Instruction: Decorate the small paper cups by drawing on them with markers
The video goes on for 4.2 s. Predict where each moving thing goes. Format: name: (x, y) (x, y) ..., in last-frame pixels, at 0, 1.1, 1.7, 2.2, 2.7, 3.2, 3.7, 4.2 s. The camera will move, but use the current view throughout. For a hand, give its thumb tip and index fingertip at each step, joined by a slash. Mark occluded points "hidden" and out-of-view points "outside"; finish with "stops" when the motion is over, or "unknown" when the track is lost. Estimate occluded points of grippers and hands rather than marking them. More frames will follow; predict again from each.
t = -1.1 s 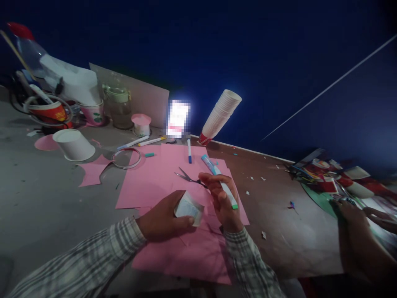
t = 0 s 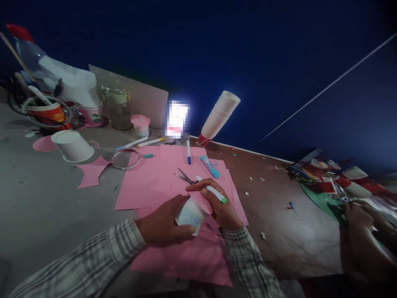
white paper cup with pink paper lid: (190, 216) (194, 217) (194, 208) (194, 209) (195, 208) (187, 192) (187, 191) (190, 198)
white marker with green end: (213, 190) (215, 191) (217, 189) (216, 187) (217, 188) (223, 189) (222, 192) (226, 186)
left hand: (197, 229)/(189, 216) (195, 223)/(197, 217) (187, 203)/(188, 223) (188, 203)/(189, 224) (188, 204)/(191, 221) (182, 193)/(190, 193) (181, 189)/(189, 200) (186, 198)/(188, 206)
right hand: (200, 188)/(196, 188) (212, 197)/(196, 187) (218, 194)/(203, 180) (221, 192)/(204, 181) (224, 196)/(204, 184) (223, 194)/(214, 172) (218, 198)/(212, 176) (216, 183)/(216, 174)

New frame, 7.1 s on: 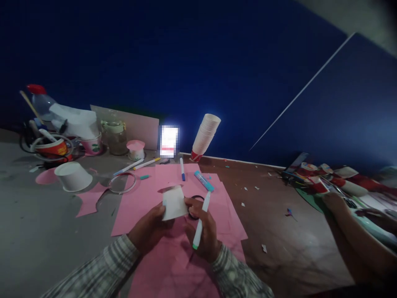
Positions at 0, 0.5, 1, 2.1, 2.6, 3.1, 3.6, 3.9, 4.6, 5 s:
white paper cup with pink paper lid: (174, 203) (175, 211) (177, 218) (179, 221) (179, 220) (180, 221) (181, 222) (170, 207) (167, 203) (171, 205)
white marker with green end: (202, 220) (219, 214) (203, 217) (205, 215) (200, 213) (202, 213) (203, 214) (217, 208) (200, 218) (201, 220)
left hand: (168, 205)/(178, 204) (182, 218)/(177, 200) (181, 225)/(187, 210) (185, 234)/(188, 217) (178, 229)/(181, 214) (183, 232)/(183, 217) (184, 232)/(185, 214) (175, 205)/(176, 207) (159, 194)/(174, 206) (164, 197)/(180, 206)
right hand: (185, 225)/(190, 209) (203, 210)/(207, 202) (187, 221)/(190, 206) (190, 219)/(192, 206) (182, 221)/(187, 205) (189, 215)/(189, 208) (191, 215)/(191, 208) (217, 208)/(204, 194) (197, 215)/(183, 209) (199, 219)/(185, 211)

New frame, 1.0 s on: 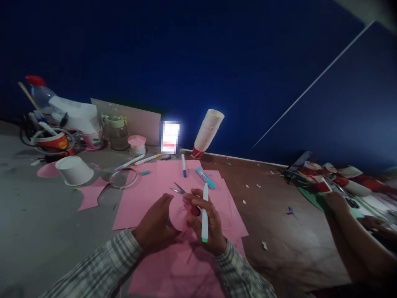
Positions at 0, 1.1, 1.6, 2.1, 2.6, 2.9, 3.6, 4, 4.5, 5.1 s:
white paper cup with pink paper lid: (179, 214) (181, 217) (181, 215) (181, 217) (182, 218) (171, 203) (169, 199) (172, 201) (171, 198) (170, 196)
white marker with green end: (205, 214) (207, 211) (202, 209) (204, 210) (205, 211) (219, 204) (202, 214) (203, 216) (206, 214) (206, 214)
left hand: (182, 220)/(188, 206) (186, 230)/(189, 213) (179, 225)/(182, 210) (184, 228)/(184, 213) (185, 228)/(186, 210) (176, 201)/(177, 203) (161, 190)/(176, 201) (165, 193)/(181, 202) unknown
right hand: (188, 217)/(191, 202) (191, 215)/(194, 202) (183, 216)/(189, 201) (190, 211)/(191, 204) (192, 211)/(192, 204) (219, 205)/(206, 191) (199, 211)/(185, 205) (201, 216)/(187, 207) (205, 212)/(192, 204) (198, 207)/(188, 205)

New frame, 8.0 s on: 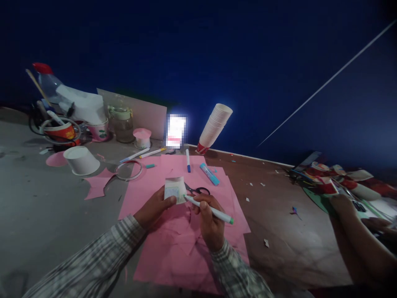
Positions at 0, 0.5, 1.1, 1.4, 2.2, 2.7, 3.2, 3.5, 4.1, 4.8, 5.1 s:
left hand: (179, 196)/(181, 193) (179, 197)/(182, 192) (178, 197)/(182, 191) (178, 196)/(182, 191) (179, 195)/(181, 194) (179, 197)/(182, 193) (179, 197)/(182, 190) (179, 198)/(182, 190) (179, 197)/(182, 192) (178, 195)/(178, 194) (173, 191)/(175, 196)

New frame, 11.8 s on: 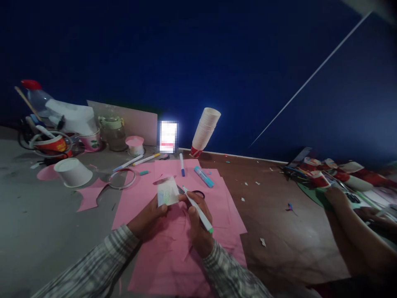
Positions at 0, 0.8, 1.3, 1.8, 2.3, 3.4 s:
left hand: (170, 205)/(174, 198) (171, 210)/(179, 195) stops
right hand: (193, 207)/(185, 195) (198, 204)/(189, 203) (196, 208)/(186, 210) stops

